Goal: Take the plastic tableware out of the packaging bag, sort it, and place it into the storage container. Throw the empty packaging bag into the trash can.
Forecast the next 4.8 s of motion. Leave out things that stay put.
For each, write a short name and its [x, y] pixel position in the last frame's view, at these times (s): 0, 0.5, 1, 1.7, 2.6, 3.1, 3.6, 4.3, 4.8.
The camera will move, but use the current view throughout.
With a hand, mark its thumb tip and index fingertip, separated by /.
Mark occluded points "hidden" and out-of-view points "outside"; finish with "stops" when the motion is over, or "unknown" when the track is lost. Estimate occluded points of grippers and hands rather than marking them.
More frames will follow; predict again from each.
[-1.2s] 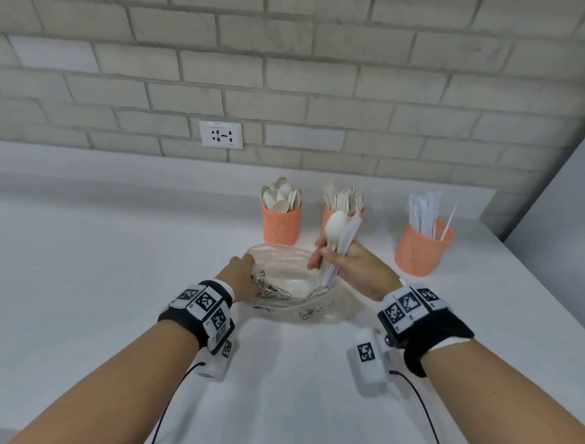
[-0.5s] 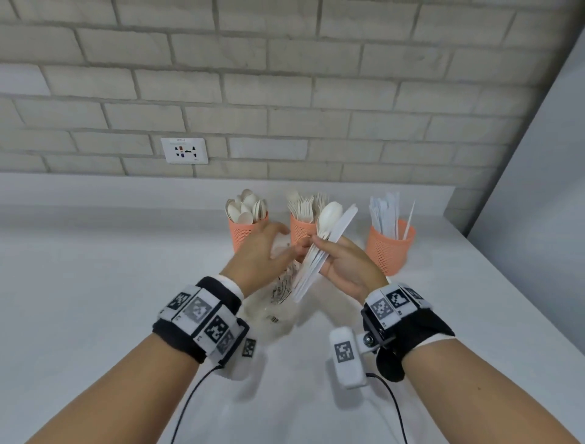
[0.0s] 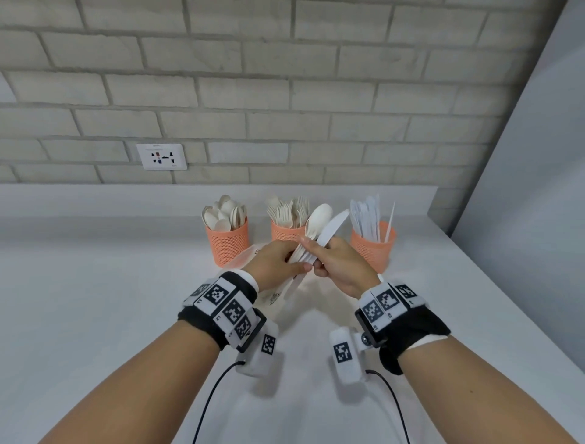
bunch of white plastic spoons: [305, 243] [314, 232] [313, 239] [303, 229] [247, 192] [235, 192] [236, 195] [220, 213] hidden
bunch of white plastic knives: [315, 249] [340, 236] [383, 210] hidden hidden hidden hidden hidden hidden
left hand: [310, 260]/[308, 258] [325, 241]/[332, 246] [321, 240]/[331, 246] [310, 234]/[315, 241] [225, 243]/[197, 204] [233, 232]/[204, 196] [231, 234]/[206, 197] [232, 233]/[202, 197] [207, 238]/[186, 208]
right hand: [301, 237]/[296, 249] [339, 220]/[337, 230] [383, 207]/[379, 217] [289, 219]/[288, 224] [242, 185]/[243, 178] [224, 195]/[225, 188] [228, 195]/[231, 172] [221, 193]/[219, 184] [245, 209]/[228, 202]

